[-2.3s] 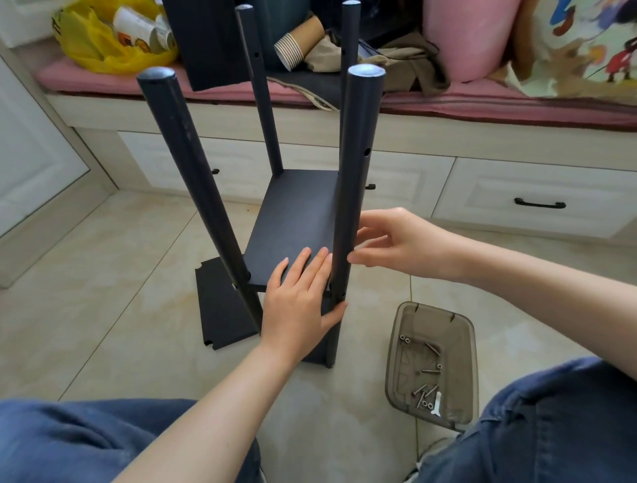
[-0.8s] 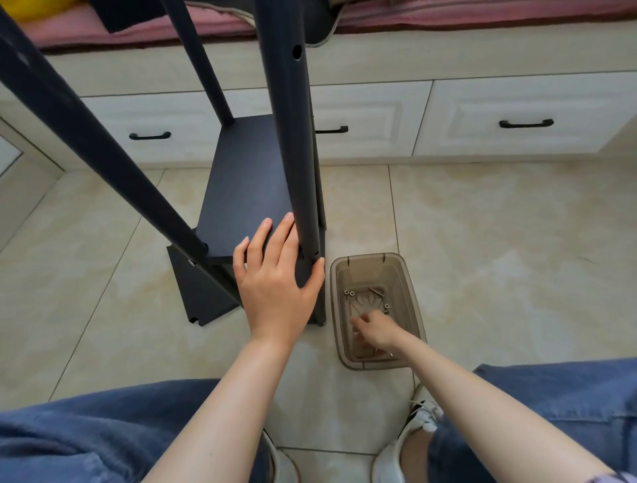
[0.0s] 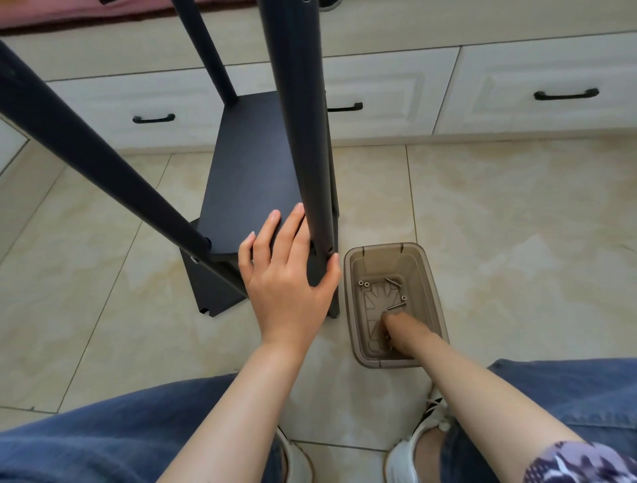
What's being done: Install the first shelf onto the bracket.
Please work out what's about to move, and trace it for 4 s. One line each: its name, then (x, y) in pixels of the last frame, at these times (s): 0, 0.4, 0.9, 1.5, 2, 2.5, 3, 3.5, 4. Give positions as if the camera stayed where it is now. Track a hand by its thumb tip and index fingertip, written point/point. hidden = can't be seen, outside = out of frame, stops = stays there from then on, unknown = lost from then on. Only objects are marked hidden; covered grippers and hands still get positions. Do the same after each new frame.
long silver bolt: hidden hidden (347, 251) (363, 260) (358, 260) (341, 261) (340, 256) (333, 253) (332, 254)
left hand: (326, 247)/(305, 226) (325, 248)/(305, 225) (314, 258)/(305, 219) (295, 255)/(300, 265) (307, 232)/(316, 233) (305, 236)/(315, 236) (308, 236)/(321, 236) stops
right hand: (399, 335)/(390, 326) (392, 326)/(382, 323) (346, 251)/(349, 251) (377, 270)/(365, 264) (362, 276)/(349, 278) (349, 270)/(340, 280) (347, 265)/(338, 274) (336, 259)/(329, 267) (333, 260)/(334, 261)

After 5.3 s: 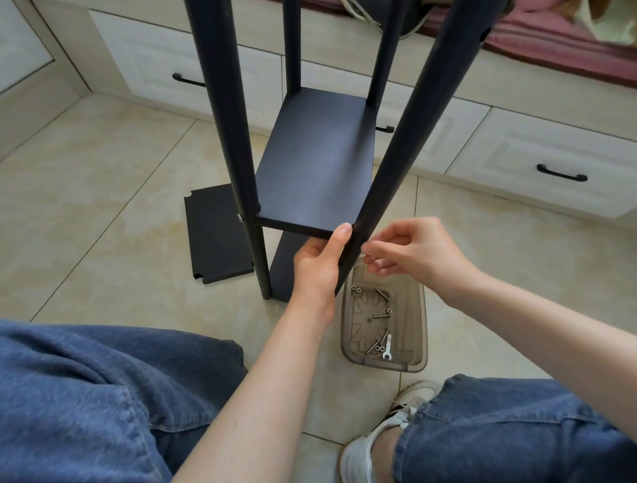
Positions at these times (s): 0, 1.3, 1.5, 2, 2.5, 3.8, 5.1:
left hand: (347, 225)/(354, 228) (352, 216)/(363, 222) (348, 213)/(363, 221) (349, 213)/(365, 221) (346, 212)/(358, 218) (371, 240)/(350, 218) (361, 241)/(350, 205)
right hand: (362, 249)/(369, 251) (366, 253)/(360, 207) (365, 251)/(358, 211) (363, 249)/(362, 214) (365, 242)/(364, 224) (364, 237)/(356, 218) (361, 213)/(349, 211)

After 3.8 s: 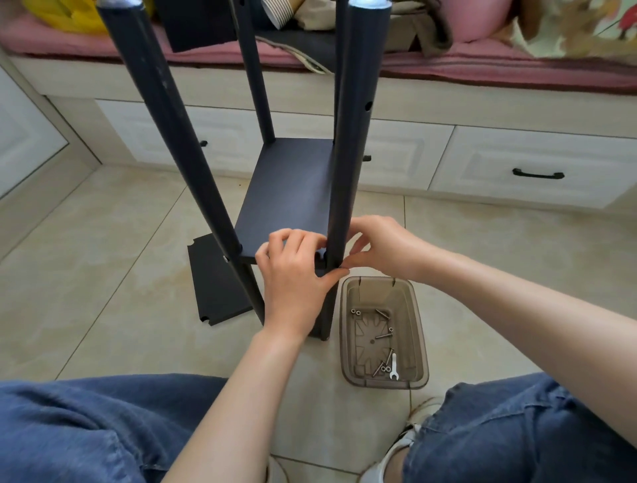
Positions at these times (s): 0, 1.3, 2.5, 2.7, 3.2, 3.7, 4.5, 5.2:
black metal shelf rack: (291, 197) (292, 201) (300, 205) (300, 203) (300, 204) (302, 204) (294, 201) (239, 182)
left hand: (345, 266)/(324, 249) (337, 268)/(324, 237) (334, 263)/(316, 245) (333, 263)/(316, 246) (332, 263)/(316, 246) (335, 262)/(318, 244) (348, 264)/(331, 237) (280, 215)/(271, 214)
right hand: (338, 264)/(326, 248) (335, 243)/(327, 242) (388, 357)/(379, 352) (389, 353)/(379, 347) (390, 347)/(380, 343) (387, 351)/(380, 348) (344, 254)/(330, 260) (292, 210)/(290, 222)

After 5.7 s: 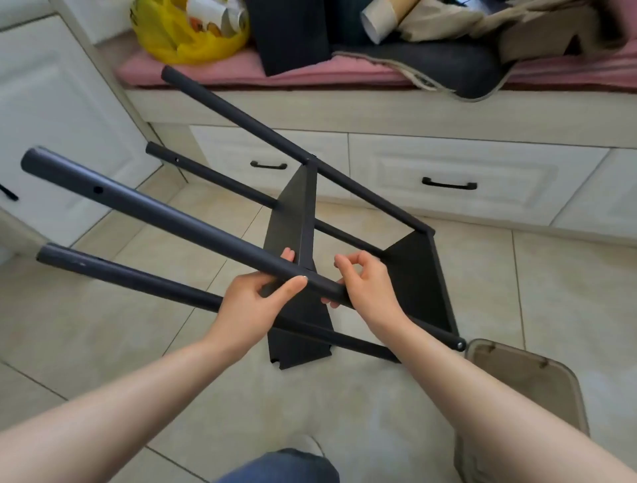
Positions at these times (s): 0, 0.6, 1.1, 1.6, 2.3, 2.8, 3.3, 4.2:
black metal shelf rack: (297, 234) (283, 281) (285, 296) stops
small silver nut: hidden hidden hidden hidden (320, 337) (303, 343) hidden hidden
left hand: (305, 276)/(307, 273) (292, 338)/(294, 326) (293, 354)/(298, 355) (300, 356)/(267, 382) (303, 354)/(304, 312) stops
right hand: (336, 255)/(336, 263) (317, 299)/(323, 305) (318, 320)/(325, 327) (320, 325)/(327, 331) (315, 332)/(324, 340) (300, 341)/(302, 344) (298, 347)/(297, 346) (298, 352)/(298, 359)

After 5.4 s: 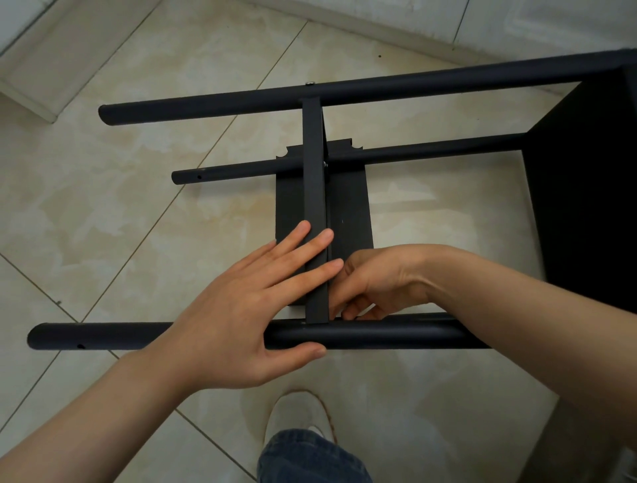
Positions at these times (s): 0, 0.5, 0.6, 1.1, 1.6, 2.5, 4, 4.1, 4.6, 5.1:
left hand: (327, 343)/(337, 256) (327, 343)/(339, 256) (329, 342)/(338, 255) (327, 343)/(337, 256) (327, 343)/(339, 256) (330, 343)/(339, 255) (328, 343)/(338, 256) (329, 342)/(339, 255) (329, 350)/(334, 262) (271, 343)/(270, 340)
right hand: (322, 315)/(320, 320) (321, 314)/(313, 320) (324, 316)/(317, 322) (325, 315)/(321, 320) (320, 314)/(310, 320) (325, 317)/(319, 320) (323, 312)/(312, 318) (322, 313)/(311, 318) (334, 315)/(330, 323) (364, 338)/(336, 318)

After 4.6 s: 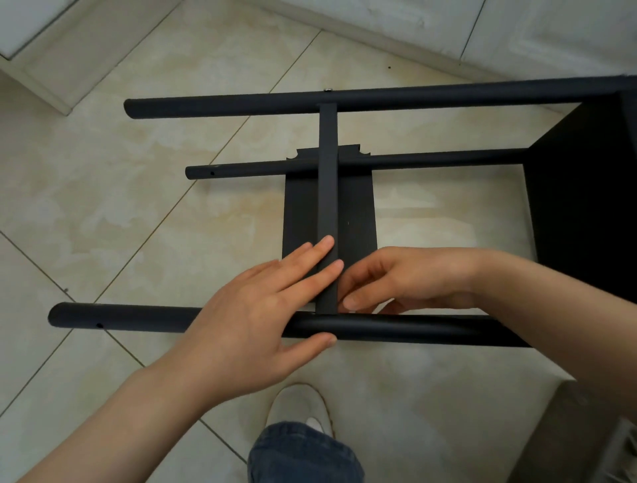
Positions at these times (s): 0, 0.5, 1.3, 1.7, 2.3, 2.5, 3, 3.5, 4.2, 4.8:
black metal shelf rack: (327, 209) (326, 218) (324, 216) (335, 210) (433, 112) hidden hidden hidden hidden hidden
long silver bolt: hidden (324, 339) (327, 335) (346, 319) (480, 288) (589, 294) hidden hidden hidden hidden
left hand: (338, 339)/(344, 258) (284, 331)/(283, 327) (256, 310)/(253, 303) (259, 295)/(259, 290) unknown
right hand: (341, 308)/(338, 316) (369, 332)/(343, 312) (373, 329)/(350, 307) (400, 316)/(379, 298) (507, 331)/(480, 269) (554, 325)/(534, 257) outside/(548, 382) unknown

